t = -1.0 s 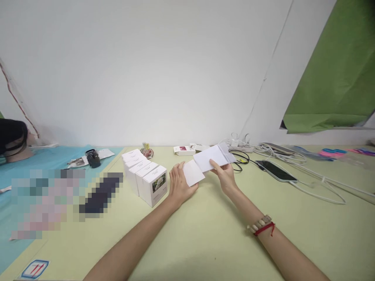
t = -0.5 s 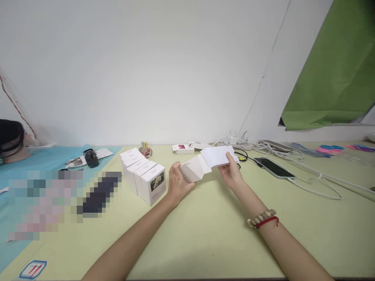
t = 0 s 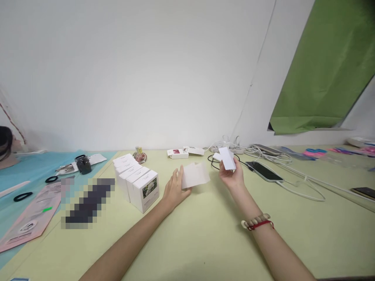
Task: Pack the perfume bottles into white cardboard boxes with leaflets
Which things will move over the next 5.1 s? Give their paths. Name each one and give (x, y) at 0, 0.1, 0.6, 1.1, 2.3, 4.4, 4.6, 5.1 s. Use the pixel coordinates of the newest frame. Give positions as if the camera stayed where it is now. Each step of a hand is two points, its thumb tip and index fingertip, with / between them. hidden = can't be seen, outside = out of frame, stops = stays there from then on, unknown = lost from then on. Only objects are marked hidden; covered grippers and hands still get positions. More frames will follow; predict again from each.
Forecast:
white cardboard insert: (227, 159) (233, 157) (227, 160) (213, 168) (204, 178) (207, 186) (205, 182) (202, 163)
plain white flat box: (195, 175) (202, 180) (239, 182) stops
perfume box with red picture: (178, 154) (178, 154) (178, 154) (178, 154) (183, 173) (186, 186) (183, 190) (186, 203)
left hand: (190, 189)/(184, 168) (193, 190)/(190, 175) (192, 169)/(191, 159) (175, 162)/(173, 157) (188, 195)/(192, 176) (185, 193)/(181, 180) (182, 189)/(175, 174) (186, 189)/(180, 179)
right hand: (233, 159)/(228, 156) (238, 157)/(234, 154) (231, 156)/(228, 155) (214, 160)/(211, 160) (204, 165)/(196, 167) (196, 177)/(192, 181) (195, 175)/(193, 182) (207, 160)/(206, 156)

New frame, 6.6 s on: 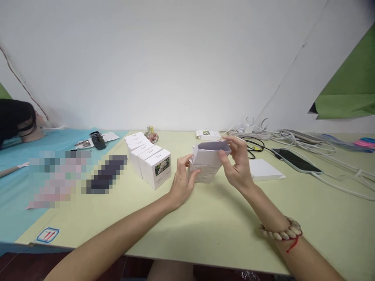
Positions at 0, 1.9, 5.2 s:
perfume box with red picture: (204, 171) (184, 180) (200, 174)
left hand: (198, 171)/(191, 155) (189, 160)/(195, 175) (194, 175)/(198, 168)
right hand: (220, 152)/(222, 137) (220, 157)/(215, 156) unknown

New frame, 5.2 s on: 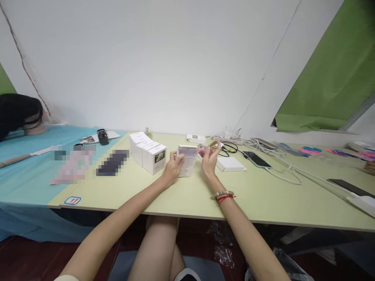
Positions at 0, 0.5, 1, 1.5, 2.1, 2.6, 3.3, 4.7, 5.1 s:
pink round perfume bottle: hidden (202, 146) (188, 149) (186, 152) (189, 152) hidden hidden hidden hidden
left hand: (183, 161)/(185, 157) (181, 157)/(184, 154) (184, 161)/(185, 157) (184, 161)/(182, 151) (183, 162)/(183, 153) (183, 162)/(181, 154) (184, 162)/(182, 149) (187, 164)/(186, 155) (187, 162)/(185, 156)

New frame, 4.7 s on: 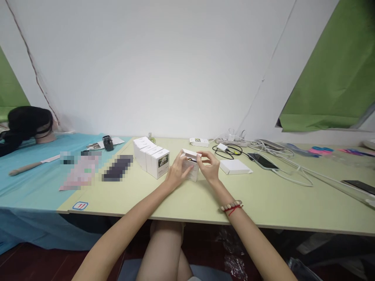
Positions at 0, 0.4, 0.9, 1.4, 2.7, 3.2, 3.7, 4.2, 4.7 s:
perfume box with red picture: (191, 165) (189, 167) (189, 167) (188, 167) (169, 166) (171, 162) (170, 164) (169, 164) (171, 149)
row of white perfume boxes: (151, 156) (151, 156) (151, 156) (151, 156) (151, 156) (156, 156) (168, 151) (168, 149) (169, 140)
left hand: (191, 167)/(189, 159) (190, 166)/(188, 159) (188, 166)/(187, 158) (190, 168)/(187, 156) (139, 136)/(132, 134) unknown
right hand: (199, 156)/(198, 154) (197, 158)/(193, 155) (195, 158)/(191, 156) (191, 160)/(187, 157) (167, 172)/(167, 145) (166, 180)/(165, 157) (167, 180)/(178, 152) (167, 179)/(172, 156) (169, 159)/(171, 144)

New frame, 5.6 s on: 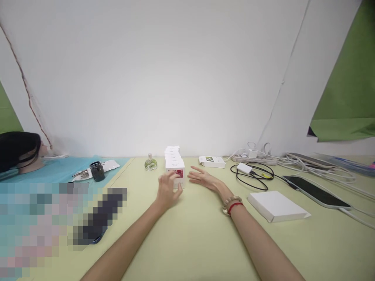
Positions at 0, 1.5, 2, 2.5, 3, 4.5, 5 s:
plain white flat box: (277, 205) (277, 205) (262, 203) (237, 180) (180, 206) (181, 220) (183, 219)
perfume box with green picture: (212, 162) (205, 189) (207, 193) (208, 200) (252, 276) stops
left hand: (180, 186)/(180, 177) (195, 205)/(200, 204) (196, 206)/(201, 205) (193, 201)/(197, 196) (186, 202)/(177, 190) (193, 226)/(171, 195) (191, 227)/(171, 195)
right hand: (193, 174)/(191, 166) (228, 180)/(229, 170) (237, 197)/(251, 187) (222, 186)/(236, 169) (178, 231)/(181, 187) (189, 205)/(186, 200) (191, 206)/(187, 198)

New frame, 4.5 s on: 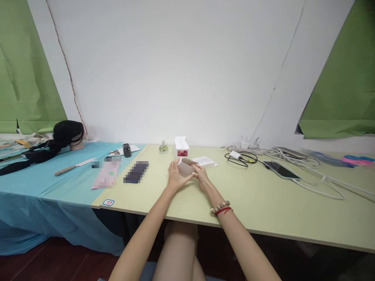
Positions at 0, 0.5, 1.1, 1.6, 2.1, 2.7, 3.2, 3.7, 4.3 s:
plain white flat box: (186, 167) (187, 167) (171, 164) (188, 168) (189, 164) (190, 165) (193, 164) (195, 162) (204, 163)
left hand: (192, 174)/(181, 159) (191, 177)/(181, 160) (168, 160)/(179, 163) (175, 161)/(193, 168) (175, 161)/(185, 164) (184, 165)/(176, 159) (187, 169)/(177, 161) (188, 170)/(181, 162) (185, 173)/(180, 164)
right hand: (191, 165)/(189, 164) (192, 164)/(190, 162) (190, 163)/(188, 159) (192, 163)/(193, 161) (193, 162)/(195, 160) (191, 164)/(192, 161) (194, 163)/(195, 161) (195, 163)/(199, 162) (206, 164)/(211, 161)

